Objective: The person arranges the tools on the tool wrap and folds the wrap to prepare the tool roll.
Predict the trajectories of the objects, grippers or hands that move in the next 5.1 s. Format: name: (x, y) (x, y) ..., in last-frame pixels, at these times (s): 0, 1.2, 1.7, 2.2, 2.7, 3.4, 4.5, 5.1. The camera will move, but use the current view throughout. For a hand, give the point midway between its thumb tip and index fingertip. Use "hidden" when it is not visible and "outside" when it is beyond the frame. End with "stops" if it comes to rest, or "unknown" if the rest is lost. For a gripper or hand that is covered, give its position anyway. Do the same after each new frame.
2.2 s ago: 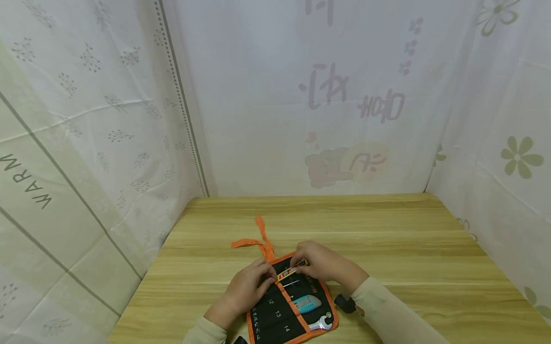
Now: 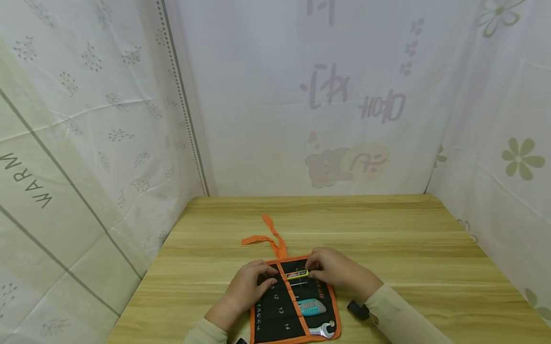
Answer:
black tool wrap with orange trim: (294, 302) (294, 302) (294, 302) (294, 302) (294, 302) (294, 302) (301, 290) (307, 278)
yellow utility knife: (297, 274) (292, 276) (289, 276) (288, 277) (289, 277) (289, 277) (302, 266) (308, 257)
left hand: (271, 281) (271, 280) (271, 280) (270, 279) (270, 279) (273, 279) (281, 291) (283, 279)
right hand: (300, 275) (290, 279) (286, 280) (284, 280) (284, 280) (288, 280) (319, 296) (325, 285)

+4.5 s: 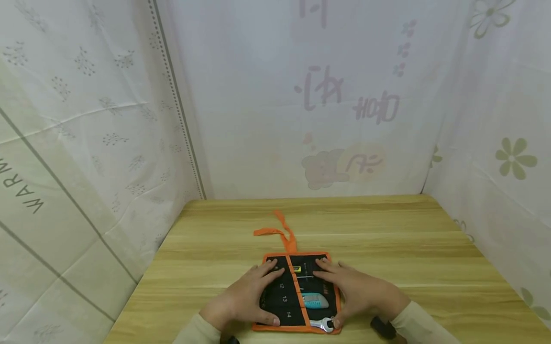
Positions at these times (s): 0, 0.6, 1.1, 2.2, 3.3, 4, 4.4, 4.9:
black tool wrap with orange trim: (297, 292) (303, 281) (304, 277) stops
yellow utility knife: (297, 269) (303, 259) stops
left hand: (276, 294) (279, 282) (279, 278) (279, 287) (275, 303) (273, 290) (271, 288) (274, 294)
right hand: (315, 299) (321, 288) unknown

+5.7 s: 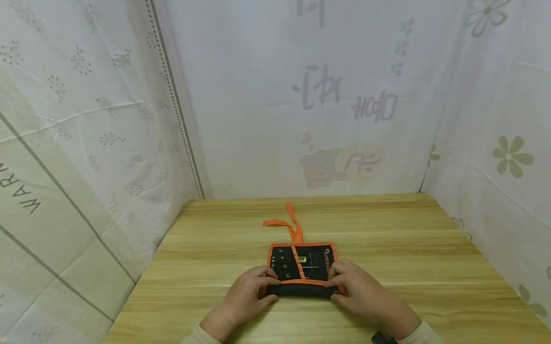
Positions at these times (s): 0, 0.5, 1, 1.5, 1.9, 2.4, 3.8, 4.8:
yellow utility knife: (302, 259) (302, 259) (302, 259) (302, 268) (303, 271) (302, 277) hidden hidden
left hand: (273, 294) (272, 293) (274, 290) (273, 289) (274, 289) (271, 285) (271, 285) (269, 280)
right hand: (321, 296) (324, 297) (323, 294) (323, 292) (323, 292) (322, 292) (324, 292) (324, 285)

